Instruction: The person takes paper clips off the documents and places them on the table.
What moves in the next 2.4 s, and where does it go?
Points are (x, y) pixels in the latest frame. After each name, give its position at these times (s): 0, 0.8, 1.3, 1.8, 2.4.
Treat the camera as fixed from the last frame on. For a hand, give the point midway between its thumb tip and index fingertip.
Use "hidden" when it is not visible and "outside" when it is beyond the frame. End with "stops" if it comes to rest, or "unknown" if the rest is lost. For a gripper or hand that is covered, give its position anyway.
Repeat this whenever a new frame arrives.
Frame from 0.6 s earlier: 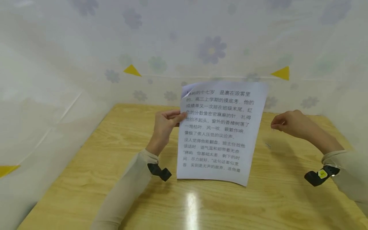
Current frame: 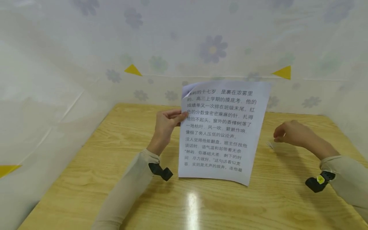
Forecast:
small paper clip: (274, 140) (265, 155) stops
left hand: (189, 113) (190, 112) (190, 114) (190, 114) (185, 124)
right hand: (276, 140) (262, 133) (259, 135) (257, 134) (258, 132)

